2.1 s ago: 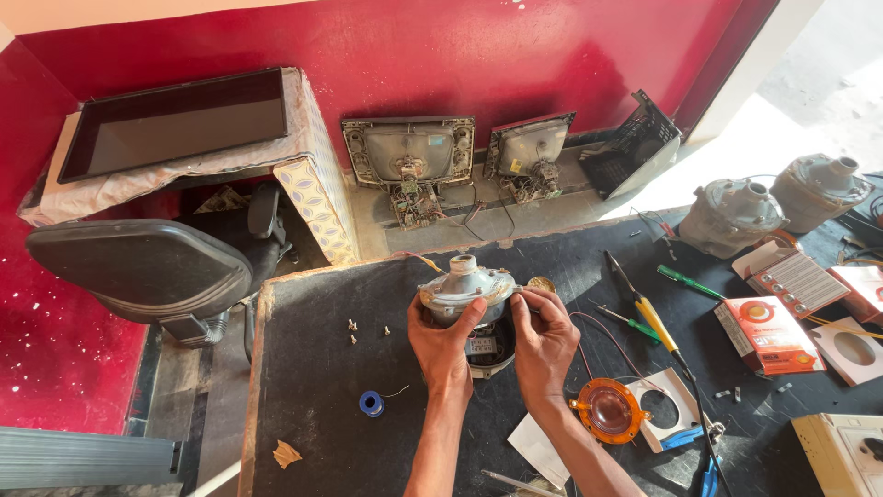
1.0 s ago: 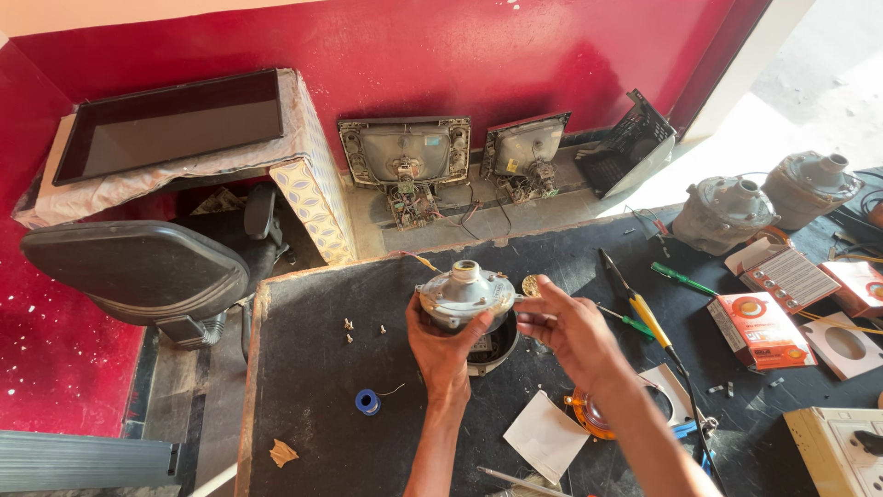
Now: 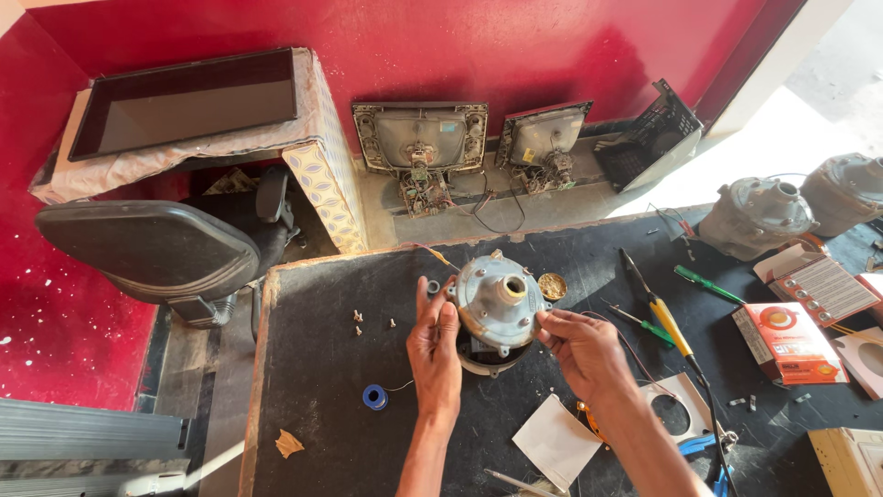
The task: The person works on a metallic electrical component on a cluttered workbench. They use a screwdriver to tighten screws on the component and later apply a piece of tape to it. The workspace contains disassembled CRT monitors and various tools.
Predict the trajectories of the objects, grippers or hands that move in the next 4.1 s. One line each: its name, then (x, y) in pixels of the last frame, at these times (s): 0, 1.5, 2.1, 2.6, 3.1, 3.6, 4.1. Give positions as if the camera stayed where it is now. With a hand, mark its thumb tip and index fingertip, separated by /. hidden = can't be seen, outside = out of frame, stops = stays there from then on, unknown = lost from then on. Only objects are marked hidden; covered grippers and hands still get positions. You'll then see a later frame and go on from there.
grey metal horn driver top: (497, 300) (493, 321) stops
left hand: (451, 309)/(457, 285) (453, 326)/(447, 307) (455, 328)/(445, 308) (452, 330)/(441, 310) (452, 332)/(436, 312) (450, 336)/(412, 304) (446, 336)/(441, 318)
right hand: (547, 314)/(542, 312) (532, 334)/(541, 326) (533, 337)/(539, 328) (531, 335)/(539, 324) (529, 331)/(538, 320) (526, 334)/(544, 321) (530, 341)/(547, 311)

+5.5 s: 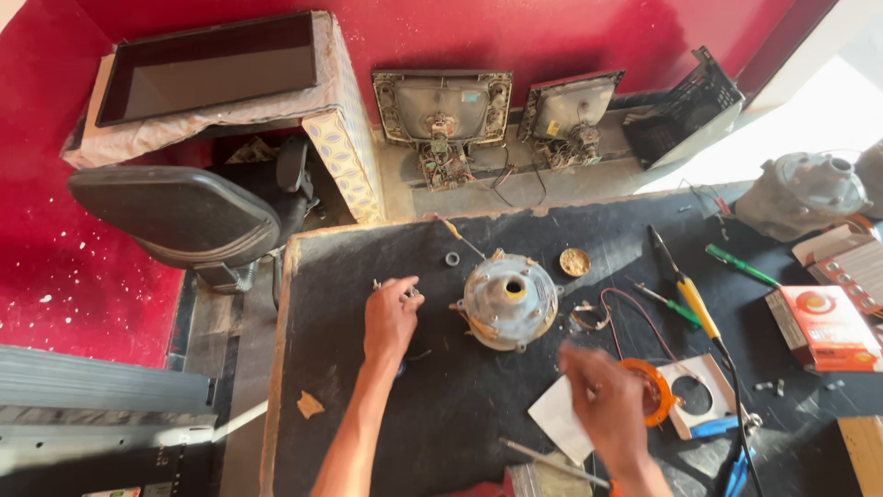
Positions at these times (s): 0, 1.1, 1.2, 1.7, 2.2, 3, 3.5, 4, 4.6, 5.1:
orange-handled screwdriver: (600, 480) (600, 480) (600, 480) outside outside hidden (526, 284) (513, 282) stops
small metal screw: (407, 300) (407, 300) (420, 317) (434, 303) (464, 305) (468, 297) stops
left hand: (417, 299)/(414, 280) (409, 323)/(428, 295) (415, 326)/(435, 309) (438, 297)/(437, 266) (470, 298)/(468, 251) (468, 300)/(458, 266) (465, 304)/(444, 265) stops
right hand: (569, 369)/(565, 351) (628, 492)/(626, 458) (628, 490)/(627, 458) outside/(626, 460) outside/(629, 460) (693, 478)/(718, 444) (544, 240)/(574, 179) (522, 232)/(547, 174) (521, 236)/(543, 176) (518, 236)/(536, 180)

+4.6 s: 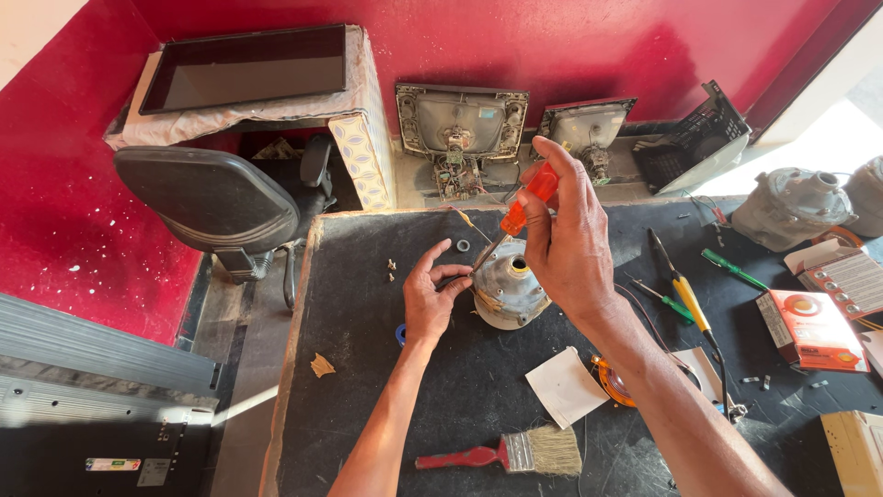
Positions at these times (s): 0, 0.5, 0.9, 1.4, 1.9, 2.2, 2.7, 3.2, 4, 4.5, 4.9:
orange-handled screwdriver: (512, 225) (508, 225) (503, 222) (488, 211) (483, 210) (483, 212) (482, 214) (479, 216) (476, 215) (474, 217) (482, 214)
left hand: (470, 280)/(450, 241) (469, 280)/(450, 242) (468, 280)/(448, 241) (470, 285)/(446, 244) (469, 284)/(447, 245) (466, 281)/(452, 254) (466, 283)/(456, 258) (465, 282)/(457, 257) (468, 282)/(468, 265) (467, 284)/(466, 263) (462, 292)/(460, 255)
right hand: (522, 190)/(543, 139) (520, 190)/(537, 141) (497, 192)/(524, 138) (487, 196)/(493, 113) (482, 188)/(478, 117) (467, 190)/(479, 122) (469, 192)/(474, 121) (472, 200)/(461, 127) (462, 193)/(468, 117) (459, 194)/(473, 119) (451, 202)/(478, 117)

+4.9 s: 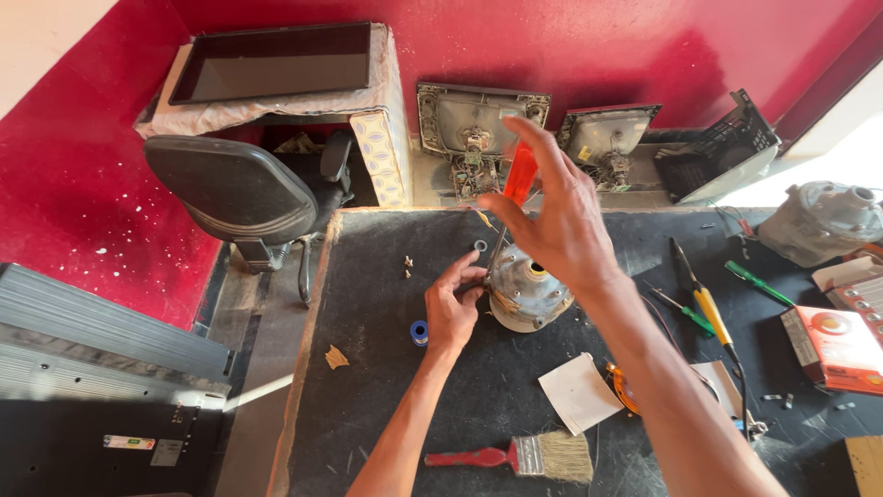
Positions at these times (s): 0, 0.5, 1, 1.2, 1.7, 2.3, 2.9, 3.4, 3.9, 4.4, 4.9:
orange-handled screwdriver: (508, 211) (502, 213) (505, 213) (540, 211) (516, 345) (525, 372) (632, 326) (607, 274) (597, 278) (687, 212) (661, 212)
left hand: (478, 290)/(478, 252) (484, 283)/(485, 268) (461, 271)/(461, 275) (424, 285)/(427, 284) (406, 293)/(398, 278) (478, 326)/(476, 328) (599, 325)/(561, 279) (584, 285)/(581, 266) (579, 300)/(577, 265) (587, 278)/(585, 269) (581, 283)/(583, 269)
right hand: (476, 198)/(509, 113) (490, 206)/(507, 131) (497, 197)/(516, 114) (536, 189)/(583, 129) (497, 348)/(497, 296) (498, 364)/(503, 345) (602, 317)/(602, 304) (598, 277)/(600, 266) (599, 292)/(591, 275) (680, 217)/(709, 136) (655, 197)/(697, 124)

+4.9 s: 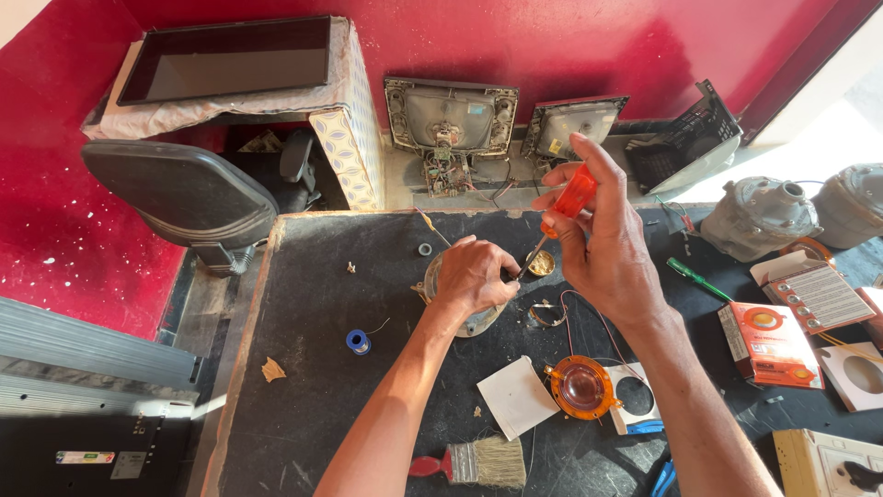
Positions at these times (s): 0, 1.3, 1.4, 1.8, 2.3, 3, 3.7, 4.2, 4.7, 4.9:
right hand: (552, 210)/(579, 139) (522, 209)/(547, 138) (523, 207)/(535, 137) (520, 213)/(549, 127) (516, 215)/(553, 131) (522, 207)/(549, 130) (529, 211)/(557, 128) (531, 209)/(561, 129) (515, 212)/(556, 126) (520, 215)/(556, 129)

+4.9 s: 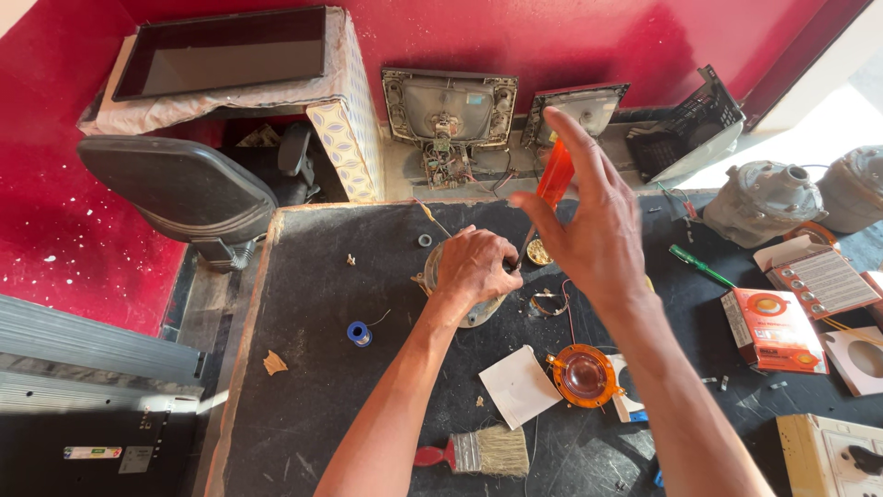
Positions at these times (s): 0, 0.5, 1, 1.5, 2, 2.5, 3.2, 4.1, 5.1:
orange-handled screwdriver: (542, 204) (539, 205) (537, 207) (534, 207) (535, 206) (481, 197) (431, 213) (413, 213) (420, 211)
left hand: (514, 276)/(514, 265) (512, 277)/(514, 266) (514, 276)/(516, 265) (513, 275)/(515, 262) (514, 278)/(515, 266) (433, 275)/(421, 245) (434, 280)/(428, 262) (443, 281)/(425, 261) (435, 285)/(412, 261)
right hand: (518, 202)/(552, 114) (511, 205)/(547, 115) (513, 201)/(548, 118) (528, 197)/(549, 120) (526, 191)/(555, 111) (471, 190)/(530, 105) (426, 206)/(452, 133) (398, 220)/(405, 131) (411, 211)/(422, 136)

